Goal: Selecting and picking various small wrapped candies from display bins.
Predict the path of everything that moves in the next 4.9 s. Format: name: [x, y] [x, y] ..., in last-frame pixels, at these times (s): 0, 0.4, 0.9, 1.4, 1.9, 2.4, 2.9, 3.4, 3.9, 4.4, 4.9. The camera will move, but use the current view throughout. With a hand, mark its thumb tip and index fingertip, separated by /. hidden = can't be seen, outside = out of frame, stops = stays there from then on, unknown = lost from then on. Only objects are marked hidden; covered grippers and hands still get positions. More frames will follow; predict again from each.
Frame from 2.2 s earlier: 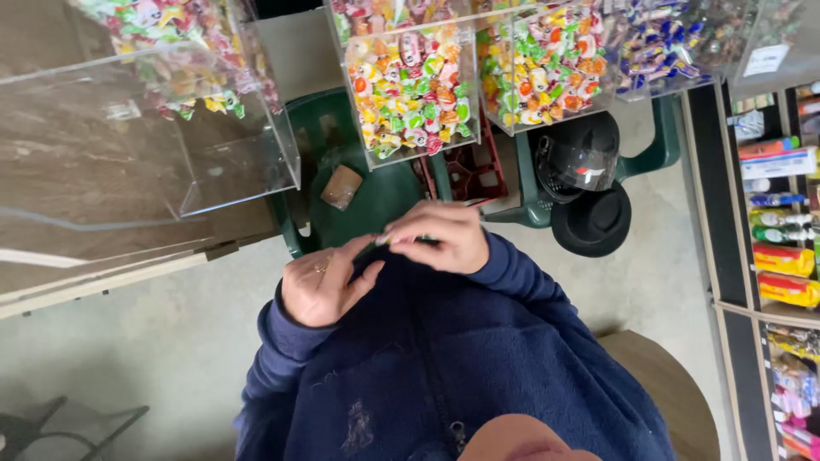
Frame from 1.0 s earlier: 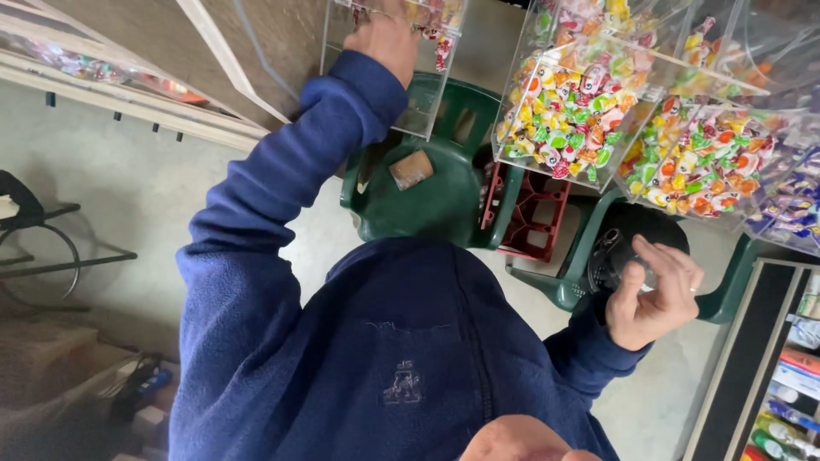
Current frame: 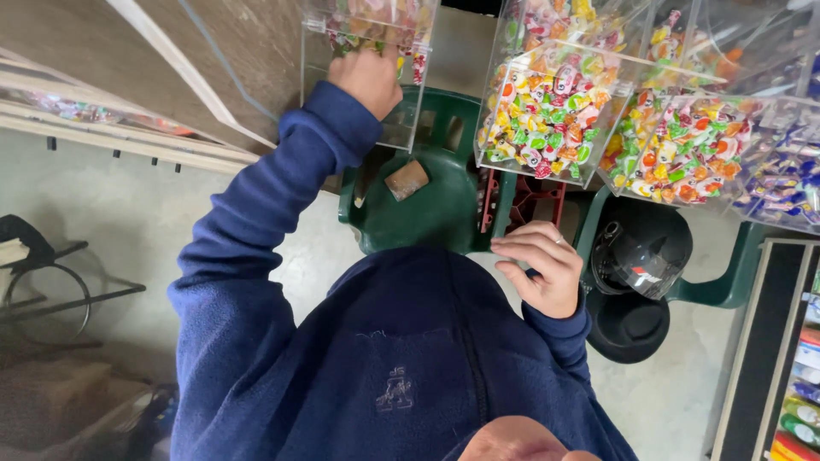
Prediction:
yellow wrapped candy: hidden [466, 245] [690, 156] hidden hidden hidden hidden hidden hidden hidden hidden
green wrapped candy: [400, 67] [400, 67] [400, 67] [400, 67] [390, 86] [379, 104] [369, 124] [502, 258] [700, 166] hidden hidden
left hand: [389, 77]/[386, 55] [464, 256]/[478, 243] [447, 251]/[451, 224] [400, 182]/[404, 170] [390, 65]/[395, 55] [393, 174]/[382, 126] [376, 154]/[374, 116] [455, 260]/[494, 247] [457, 244]/[465, 217] [420, 222]/[420, 206] [369, 62]/[379, 40]
right hand: [492, 262]/[499, 243] [475, 263]/[484, 231] [690, 158]/[705, 157] [676, 186]/[678, 167] [602, 239]/[608, 227] [577, 247]/[584, 236] [551, 266]/[561, 250] [474, 273]/[477, 246] [693, 172]/[709, 172] [692, 139]/[693, 126] [597, 231]/[606, 224]

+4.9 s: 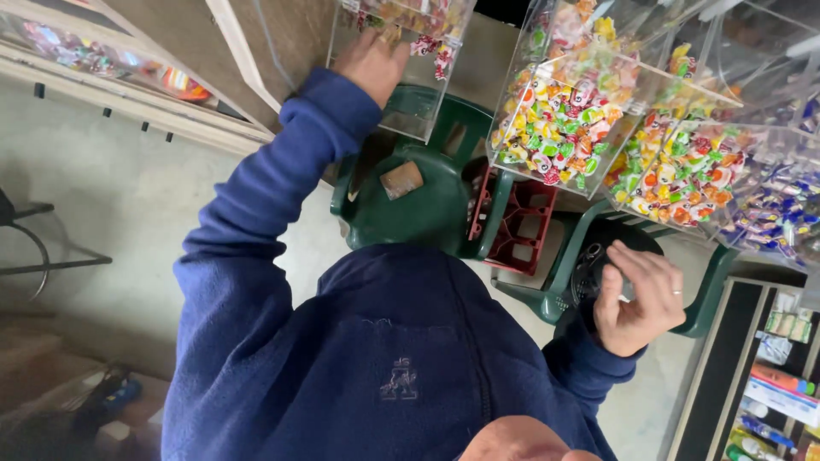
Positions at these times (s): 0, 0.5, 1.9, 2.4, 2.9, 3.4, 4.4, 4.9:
red and white wrapped candy: hidden hidden [517, 243] [709, 135] hidden hidden hidden hidden
yellow wrapped candy: hidden hidden [407, 304] [402, 293] [471, 259] [489, 266] hidden hidden
left hand: [388, 68]/[401, 47] [410, 75]/[420, 35] [444, 290]/[451, 280] [417, 285]/[411, 280] [463, 259]/[474, 252] [473, 259]/[481, 254] [376, 117]/[410, 96] [426, 48]/[437, 21]
right hand: [606, 257]/[614, 251] [556, 267]/[566, 255] [522, 255]/[533, 245] [702, 154]/[704, 144] [619, 243]/[620, 226] [496, 281]/[502, 266] [593, 150]/[595, 134] [553, 222]/[555, 214]

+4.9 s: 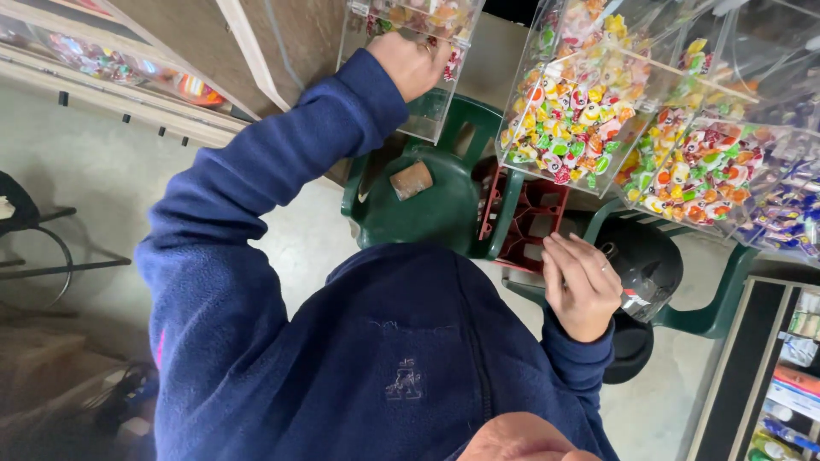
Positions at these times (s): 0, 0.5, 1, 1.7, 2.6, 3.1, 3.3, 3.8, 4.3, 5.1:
orange wrapped candy: hidden hidden [487, 232] [613, 189] hidden hidden hidden hidden hidden hidden
red and white wrapped candy: hidden hidden [483, 220] [478, 245] [499, 271] [571, 220] [618, 158] [605, 123] hidden hidden
yellow wrapped candy: hidden hidden [437, 126] [437, 126] [437, 126] [437, 126] [437, 126] [437, 126] [426, 113] [487, 239]
left hand: [426, 62]/[437, 34] [434, 70]/[425, 67] [458, 237]/[466, 228] [462, 241]/[463, 235] [471, 278]/[475, 270] [449, 241]/[454, 237] [420, 226]/[421, 221] [393, 176]/[407, 165] [434, 138]/[417, 112] [450, 290]/[452, 230]
right hand: [549, 248]/[550, 240] [522, 251]/[530, 243] [481, 248]/[497, 198] [609, 192]/[625, 185] [523, 299]/[524, 252] [577, 237]/[585, 236] [614, 177]/[614, 165] [604, 157]/[607, 136] [558, 246]/[561, 235] [506, 254]/[498, 244]

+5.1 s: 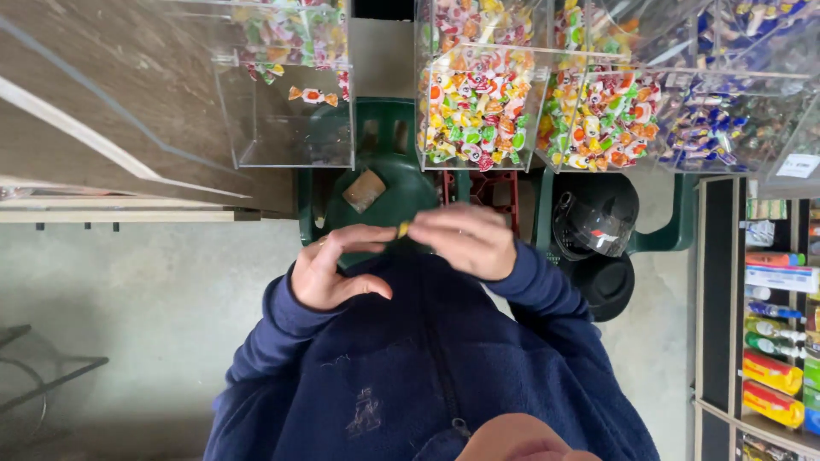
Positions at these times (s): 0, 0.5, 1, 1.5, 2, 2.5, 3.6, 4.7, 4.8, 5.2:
yellow wrapped candy: [404, 230] [480, 65] hidden hidden hidden hidden hidden hidden hidden hidden
orange wrapped candy: [311, 95] [311, 95] [330, 130] [354, 174] [460, 156] [475, 68] hidden hidden hidden hidden
left hand: [389, 290]/[370, 232] [356, 249]/[349, 225] [314, 88]/[315, 86] [346, 182]/[348, 170] [390, 276]/[379, 231] [327, 187]/[317, 161] [291, 124]/[286, 86] [302, 175]/[306, 166] [294, 141]/[298, 132] [309, 114]/[304, 102]
right hand: [430, 237]/[416, 231] [491, 98]/[484, 76] [463, 173]/[458, 156] [426, 225]/[431, 208] [474, 172]/[467, 163] [483, 112]/[469, 85] [431, 202]/[425, 180] [474, 110]/[471, 101] [485, 101]/[474, 89] [481, 97]/[475, 76]

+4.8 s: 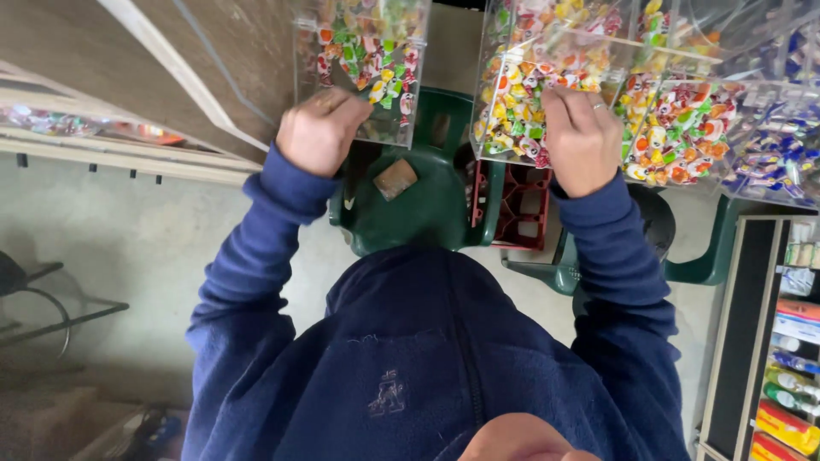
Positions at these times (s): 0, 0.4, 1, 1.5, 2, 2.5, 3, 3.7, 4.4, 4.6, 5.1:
yellow wrapped candy: [379, 90] [379, 90] [452, 225] [572, 71] hidden hidden hidden hidden hidden hidden hidden
green wrapped candy: hidden hidden [410, 88] [410, 88] [425, 113] [441, 141] [460, 174] [566, 109] hidden hidden hidden
left hand: [359, 118]/[365, 110] [369, 95]/[366, 83] [438, 234]/[448, 219] [395, 167]/[393, 146] [399, 105]/[397, 87] [390, 108]/[391, 83] [409, 191]/[428, 161] [420, 232]/[420, 210] [351, 79]/[349, 76] [346, 62]/[343, 55] [325, 73]/[323, 64]
right hand: [555, 106]/[547, 92] [550, 101]/[549, 79] [456, 243]/[459, 231] [564, 111]/[563, 91] [561, 137]/[557, 113] [531, 188]/[532, 173] [478, 212]/[474, 192] [568, 140]/[562, 122] [547, 115]/[536, 88] [558, 158]/[539, 133] [531, 212]/[528, 201]

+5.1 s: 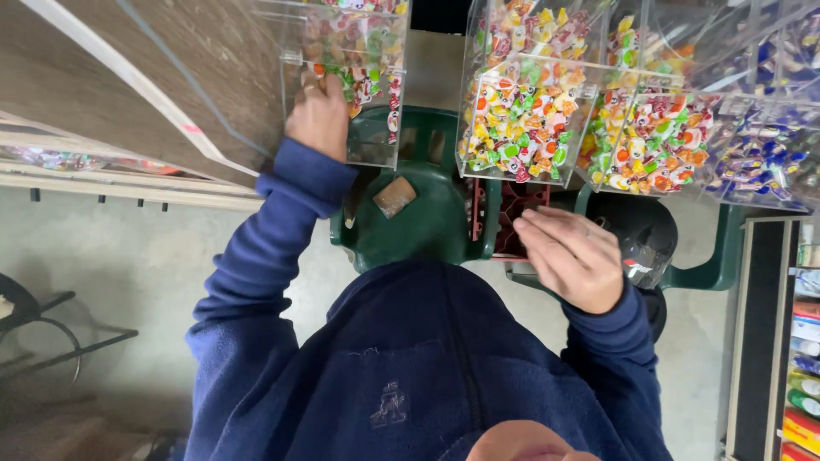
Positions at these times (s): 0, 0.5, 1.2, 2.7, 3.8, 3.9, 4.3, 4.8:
dark red wrapped candy: hidden [433, 257] [561, 87] hidden hidden hidden hidden hidden
left hand: [327, 101]/[325, 93] [431, 261]/[420, 244] [404, 251]/[403, 224] [419, 266]/[424, 254] [360, 89]/[359, 81] [358, 91]/[358, 86] [343, 106]/[337, 107] [410, 258]/[409, 249]
right hand: [526, 230]/[522, 219] [450, 271]/[445, 259] [559, 127]/[555, 103] [444, 274]/[447, 261] [544, 171]/[537, 145] [543, 190]/[536, 168] [504, 227]/[506, 215] [432, 281]/[432, 258]

